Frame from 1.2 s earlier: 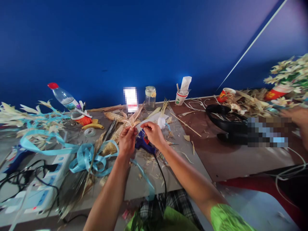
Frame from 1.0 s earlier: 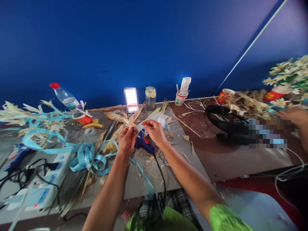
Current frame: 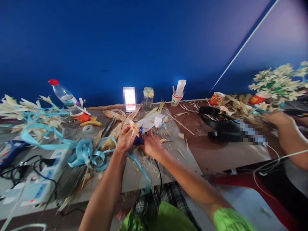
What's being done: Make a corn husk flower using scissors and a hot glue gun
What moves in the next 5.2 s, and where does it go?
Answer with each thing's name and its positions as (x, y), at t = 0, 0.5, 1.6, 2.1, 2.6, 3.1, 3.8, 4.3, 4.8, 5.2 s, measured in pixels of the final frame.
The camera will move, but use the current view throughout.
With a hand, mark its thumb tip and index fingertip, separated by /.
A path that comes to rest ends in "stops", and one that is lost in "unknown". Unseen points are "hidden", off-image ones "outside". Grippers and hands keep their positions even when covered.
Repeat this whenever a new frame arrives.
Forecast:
right hand: (141, 147)/(143, 138) (143, 126)/(143, 133) (148, 121)/(146, 130) (142, 127)/(141, 131) (144, 131)/(146, 136) (144, 125)/(141, 126) (142, 127)/(141, 131) stops

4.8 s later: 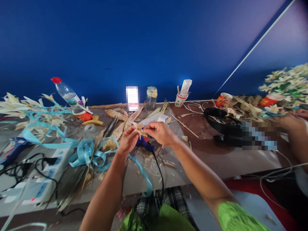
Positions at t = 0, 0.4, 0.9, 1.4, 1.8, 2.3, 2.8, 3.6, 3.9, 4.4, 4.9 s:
corn husk flower: (140, 131) (142, 131) (138, 131) (138, 129) (141, 131) (141, 131) (136, 131) (137, 127) (139, 128) (143, 129) (148, 126)
left hand: (139, 131)/(138, 128) (140, 132)/(140, 130) (137, 131)/(137, 129) (138, 131)/(137, 128) (139, 131)/(137, 129) (139, 131)/(138, 129) (137, 134)/(137, 130) (139, 129)/(136, 126) (141, 130)/(138, 127) (145, 130)/(141, 128) (146, 131)/(146, 129)
right hand: (144, 131)/(144, 133) (147, 131)/(144, 133) (148, 128)/(146, 131) (149, 124)/(145, 124) (146, 130)/(143, 132) (146, 131)/(144, 133) (147, 128)/(146, 131) (141, 131)/(141, 130) (141, 130)/(141, 131) (142, 131)/(144, 131) (147, 130)/(148, 132)

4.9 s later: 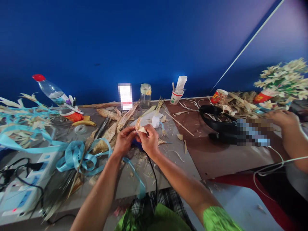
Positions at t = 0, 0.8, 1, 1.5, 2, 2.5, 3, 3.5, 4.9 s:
corn husk flower: (140, 127) (136, 131) (135, 131) (137, 132) (138, 132) (140, 132) (140, 132) (133, 128) (123, 124)
left hand: (138, 132)/(138, 129) (135, 131)/(136, 135) (137, 133)/(136, 136) (138, 135)/(138, 134) (135, 133)/(137, 132) (135, 133)/(139, 132) (137, 133)/(139, 132) (131, 130)/(132, 129) (129, 128)/(125, 130)
right hand: (139, 131)/(140, 133) (140, 128)/(139, 127) (140, 128)/(142, 130) (145, 125)/(144, 130) (151, 118)/(147, 127) (142, 126)/(146, 131) (143, 125)/(146, 128) (148, 121)/(149, 127) (167, 141)/(165, 140)

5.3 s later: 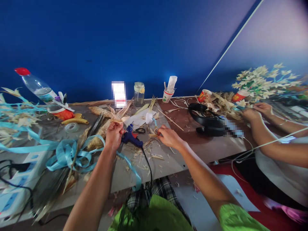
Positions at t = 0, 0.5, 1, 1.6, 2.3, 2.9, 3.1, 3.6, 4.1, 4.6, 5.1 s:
small husk flower on a white base: (150, 118) (150, 118) (150, 110) (149, 95) (139, 114) (139, 107) (140, 110) (142, 111) (143, 113) stops
right hand: (158, 137)/(158, 136) (151, 113)/(152, 114) (152, 113)/(151, 113) (153, 100)/(152, 99) (143, 119)/(144, 119) (141, 104)/(141, 106) (142, 108)/(143, 109) (143, 111)/(143, 113) (145, 116)/(145, 116) stops

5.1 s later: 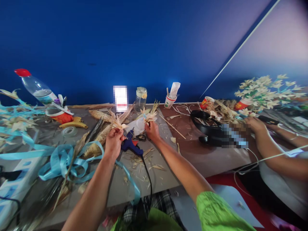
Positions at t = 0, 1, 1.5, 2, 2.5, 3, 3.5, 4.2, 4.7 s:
blue hot glue gun: (130, 144) (130, 144) (130, 144) (130, 144) (150, 133) (160, 131) stops
left hand: (125, 131)/(121, 132) (122, 129)/(119, 131) (118, 127)/(115, 129) (117, 127)/(115, 128) (117, 128)/(116, 130) (121, 129)/(120, 130) (119, 129)/(116, 131) (131, 133)/(131, 130) (130, 131)/(127, 132)
right hand: (146, 124)/(145, 123) (143, 132)/(141, 133) (140, 128)/(138, 131) (134, 157)/(138, 148) (156, 144)/(159, 145) (162, 137)/(165, 133) (125, 141)/(126, 140) (134, 127)/(136, 129) (136, 128)/(136, 131)

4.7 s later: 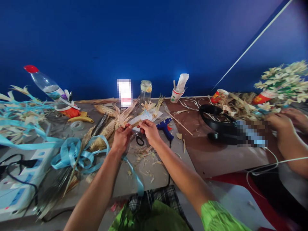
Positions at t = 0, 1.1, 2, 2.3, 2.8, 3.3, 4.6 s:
corn husk flower: (122, 121) hidden (124, 117) (125, 117) (126, 114) (125, 114) (118, 115)
right hand: (139, 123)/(140, 126) (138, 127)/(138, 128) (146, 120)/(147, 122) (150, 118)/(150, 120) (154, 117)/(152, 118) (154, 116)/(153, 118) (152, 118)/(151, 120)

